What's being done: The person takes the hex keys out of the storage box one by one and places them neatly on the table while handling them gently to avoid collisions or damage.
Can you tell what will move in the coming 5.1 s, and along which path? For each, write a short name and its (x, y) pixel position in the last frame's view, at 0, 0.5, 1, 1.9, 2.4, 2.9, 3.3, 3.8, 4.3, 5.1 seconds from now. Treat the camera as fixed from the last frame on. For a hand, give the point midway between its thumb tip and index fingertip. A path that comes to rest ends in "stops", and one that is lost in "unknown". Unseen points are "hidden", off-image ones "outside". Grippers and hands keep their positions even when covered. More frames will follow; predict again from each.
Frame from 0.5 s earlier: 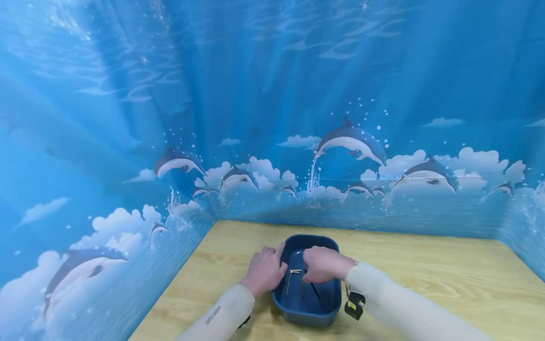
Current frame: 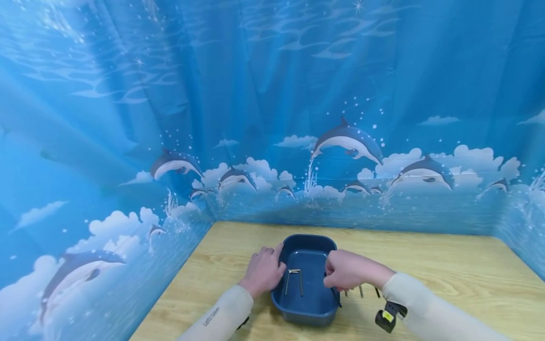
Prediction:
black hex key: (337, 297) (362, 302) (384, 307) (391, 300) (391, 293) (388, 289) (386, 286) (385, 283) stops
right hand: (333, 282) (361, 294) (383, 300) (390, 292) (393, 294) unknown

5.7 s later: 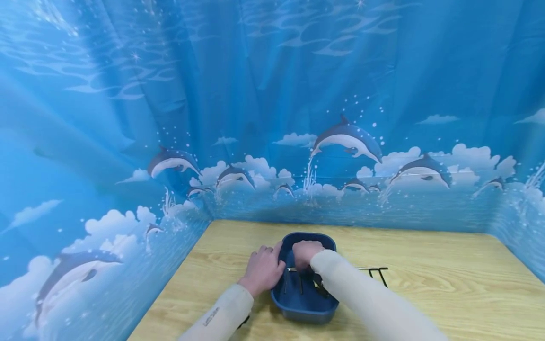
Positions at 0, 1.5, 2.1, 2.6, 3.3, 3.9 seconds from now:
silver hex key: (301, 280) (313, 277) (314, 272) (336, 261) (394, 274) (415, 292)
right hand: (296, 266) (302, 260) (309, 264) (336, 251) (390, 265) (403, 277)

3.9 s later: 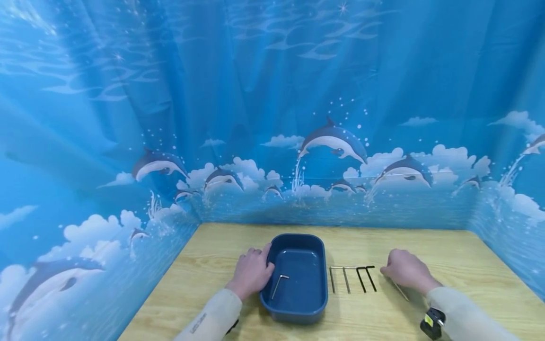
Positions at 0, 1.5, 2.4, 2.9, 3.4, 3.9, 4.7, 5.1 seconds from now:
silver hex key: (399, 289) (384, 279) stops
right hand: (388, 275) (394, 287) (385, 281) (383, 281) (377, 279) (323, 269) (282, 277) (280, 284)

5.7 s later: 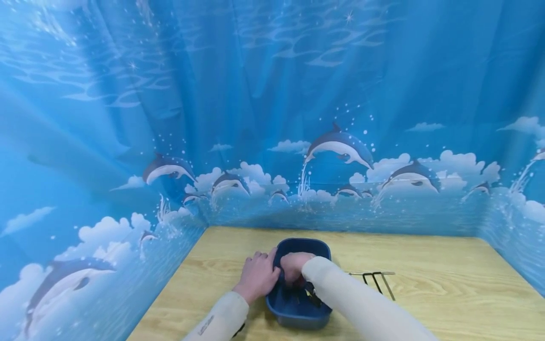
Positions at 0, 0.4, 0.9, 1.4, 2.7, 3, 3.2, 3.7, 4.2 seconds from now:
silver hex key: hidden hidden hidden hidden (368, 266) (389, 276) (400, 285) (407, 288) (407, 286)

